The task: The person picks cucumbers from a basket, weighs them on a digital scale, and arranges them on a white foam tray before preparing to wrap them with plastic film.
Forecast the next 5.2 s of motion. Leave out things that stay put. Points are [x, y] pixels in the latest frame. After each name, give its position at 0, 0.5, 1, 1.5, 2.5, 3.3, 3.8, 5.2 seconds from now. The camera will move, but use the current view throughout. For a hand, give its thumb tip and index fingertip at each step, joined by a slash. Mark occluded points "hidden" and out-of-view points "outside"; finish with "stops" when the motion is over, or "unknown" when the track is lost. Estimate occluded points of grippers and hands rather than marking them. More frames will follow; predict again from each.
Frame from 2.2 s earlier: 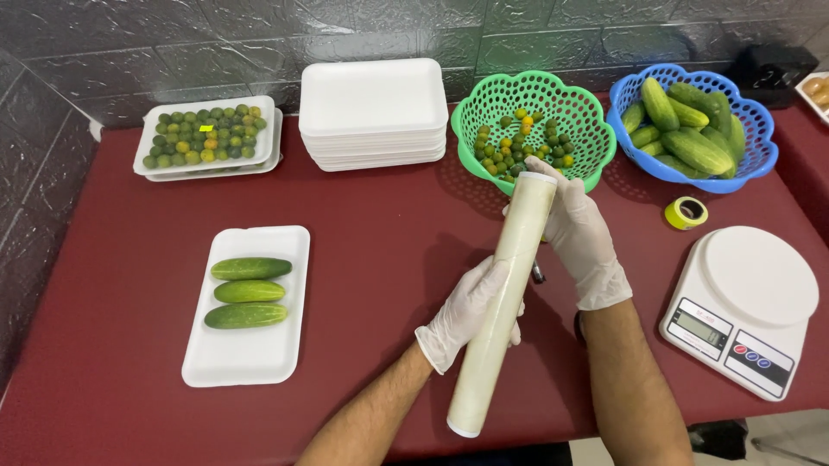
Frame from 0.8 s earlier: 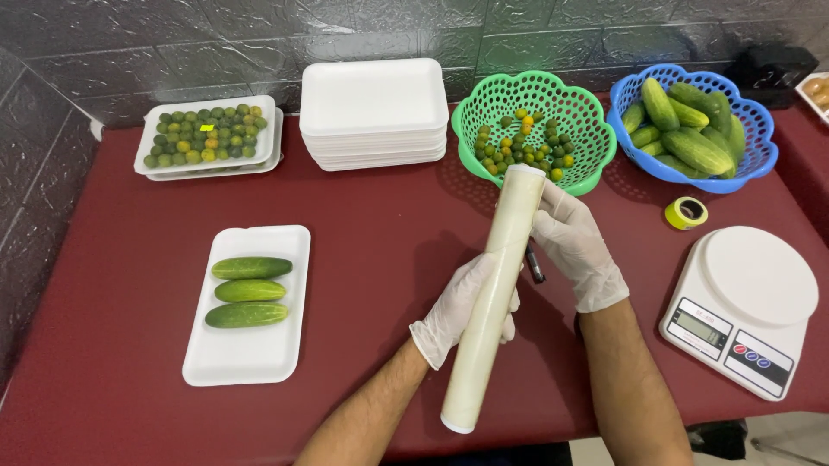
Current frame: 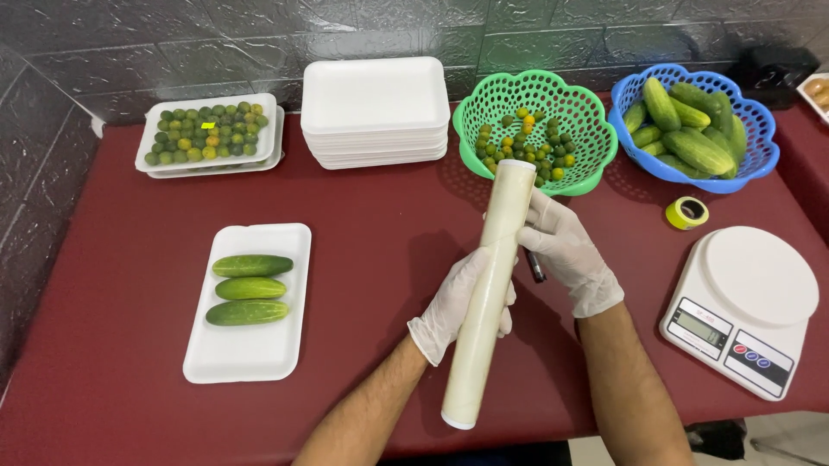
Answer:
roll of plastic cling film: [488, 290] [485, 286] [490, 275] [488, 273] [483, 271] [477, 269] [474, 266] [461, 256]
left hand: [485, 245]/[506, 261] [481, 241]/[502, 259] [499, 252]/[503, 261] [492, 248]/[503, 258] [486, 244]/[502, 254] [477, 241]/[494, 253] [470, 237]/[485, 248] [455, 226]/[470, 240]
right hand: [512, 234]/[507, 174] [500, 255]/[490, 181] [506, 243]/[504, 178] [504, 244]/[501, 176] [498, 269]/[492, 182] [479, 277]/[478, 184] [472, 285]/[474, 185] [463, 305]/[460, 201]

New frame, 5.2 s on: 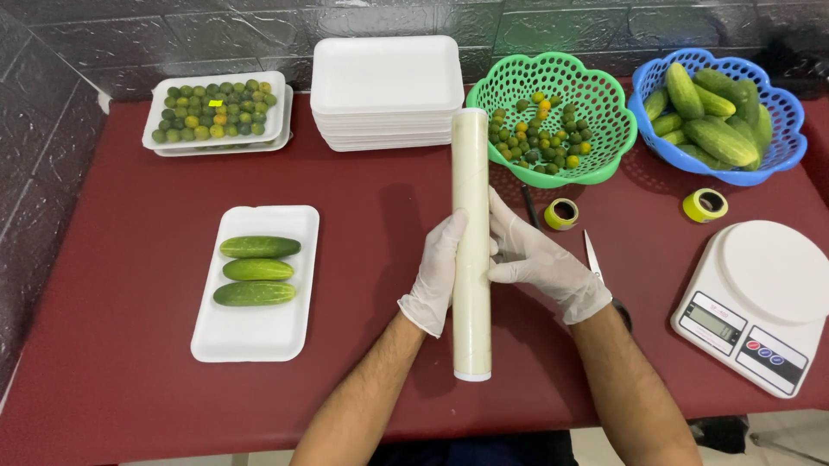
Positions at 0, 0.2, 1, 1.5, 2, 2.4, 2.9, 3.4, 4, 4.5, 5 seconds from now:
roll of plastic cling film: [471, 241] [453, 230] [459, 206] [460, 206] [460, 206] [458, 206] [451, 206] [445, 203] [439, 201] [432, 198] [425, 192]
left hand: [466, 210]/[481, 225] [444, 200]/[458, 211] [471, 203]/[445, 173] [469, 200]/[443, 173] [470, 203]/[444, 175] [467, 200]/[442, 172] [457, 196]/[438, 171] [450, 191]/[427, 169] [445, 189]/[420, 175] [435, 186]/[409, 174] [431, 184]/[399, 167]
right hand: [473, 289]/[473, 184] [473, 296]/[479, 203] [450, 269]/[460, 189] [456, 272]/[460, 194] [457, 259]/[460, 192] [457, 271]/[462, 193] [460, 303]/[474, 198] [463, 324]/[469, 200] [460, 324]/[461, 205] [457, 334]/[453, 205] [459, 278]/[441, 240]

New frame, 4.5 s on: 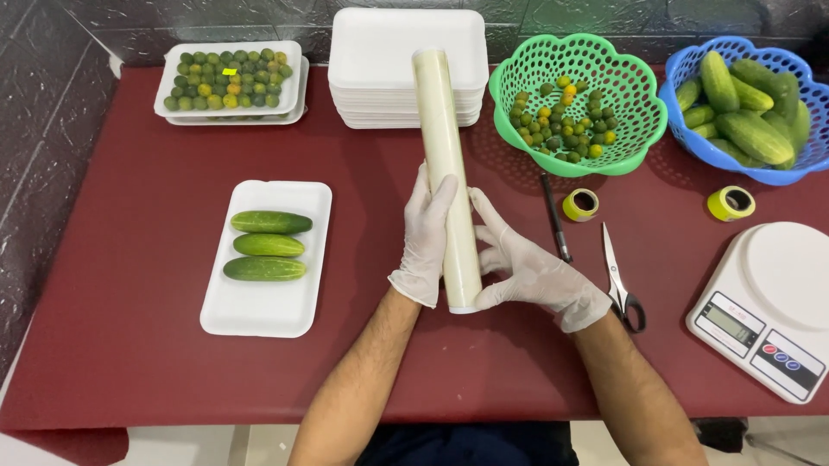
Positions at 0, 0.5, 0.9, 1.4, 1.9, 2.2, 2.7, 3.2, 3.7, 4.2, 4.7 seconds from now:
roll of plastic cling film: [447, 184] [440, 177] [430, 172] [428, 173] [427, 180] [430, 185] [446, 192] [460, 196] [472, 204] stops
left hand: [451, 171]/[424, 158] [447, 169]/[415, 149] [450, 170]/[403, 148] [448, 169]/[401, 146] [438, 168]/[400, 151] [441, 170]/[412, 152] [461, 179]/[430, 154] [480, 184]/[438, 158] [494, 199]/[455, 166] [497, 201]/[459, 167] [487, 197]/[454, 169]
right hand: [467, 324]/[469, 192] [472, 268]/[454, 228] [469, 266]/[469, 264] [473, 261]/[470, 268] [487, 256]/[480, 262] [487, 256]/[480, 261] [487, 270]/[480, 273] [492, 269]/[478, 270] [488, 225]/[482, 227] [487, 225]/[486, 235] [495, 225]/[491, 234]

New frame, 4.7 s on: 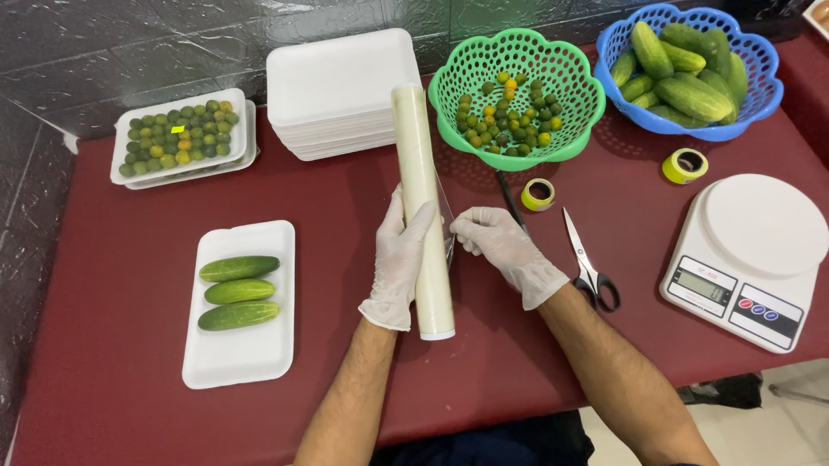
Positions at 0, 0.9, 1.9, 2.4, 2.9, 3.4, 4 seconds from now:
roll of plastic cling film: [424, 214] [448, 225] [457, 228] [458, 228] [458, 229] [455, 229] [469, 238]
left hand: [436, 202]/[404, 180] [471, 219]/[435, 188] [483, 224]/[445, 191] [484, 225]/[446, 191] [482, 227]/[449, 190] [479, 226]/[447, 189] [494, 240]/[460, 202]
right hand: [456, 226]/[454, 236] [479, 191]/[470, 190] [481, 194]/[478, 201] [484, 195]/[481, 197] [490, 199]/[486, 200] [485, 201]/[481, 201] [521, 154]/[513, 155]

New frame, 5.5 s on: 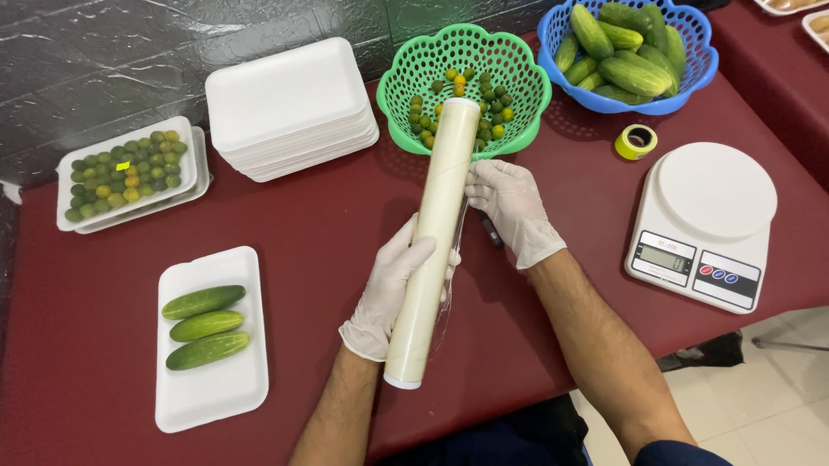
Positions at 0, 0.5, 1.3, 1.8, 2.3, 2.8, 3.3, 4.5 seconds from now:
roll of plastic cling film: [434, 241] [429, 242] [405, 234] [396, 235] [392, 235] [389, 234] [376, 232] [355, 229]
left hand: [442, 240]/[439, 209] [432, 237]/[439, 209] [415, 224]/[416, 203] [418, 233]/[409, 208] [403, 231]/[397, 204] [389, 229]/[398, 205] [381, 225]/[391, 203] [362, 226]/[354, 194]
right hand: [470, 165]/[468, 169] [464, 167]/[459, 172] [418, 218]/[418, 229] [423, 220]/[422, 228] [423, 225]/[422, 235] [423, 226]/[420, 235] [413, 243]/[398, 266] [405, 275]/[409, 283]

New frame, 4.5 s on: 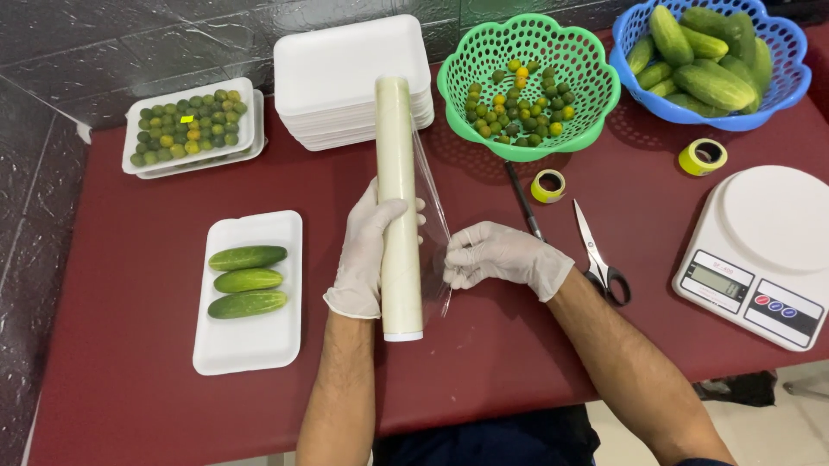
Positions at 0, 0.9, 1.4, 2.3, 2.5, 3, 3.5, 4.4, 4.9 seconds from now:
roll of plastic cling film: [398, 208] [409, 213] [439, 232] [436, 233] [432, 236] [421, 230] [409, 224] [397, 215] [397, 214]
left hand: [408, 205]/[400, 174] [414, 219]/[424, 191] [448, 238]/[471, 212] [443, 235]/[466, 211] [457, 237]/[459, 206] [440, 229]/[441, 196] [421, 219]/[434, 199] [412, 185]/[414, 180] [407, 189]/[416, 178]
right hand: [440, 261]/[442, 269] [447, 236]/[436, 247] [493, 169]/[464, 176] [496, 170]/[491, 174] [498, 171]/[494, 173] [505, 169]/[502, 171] [495, 178]/[493, 182] [438, 229]/[415, 240] [422, 253]/[417, 260]

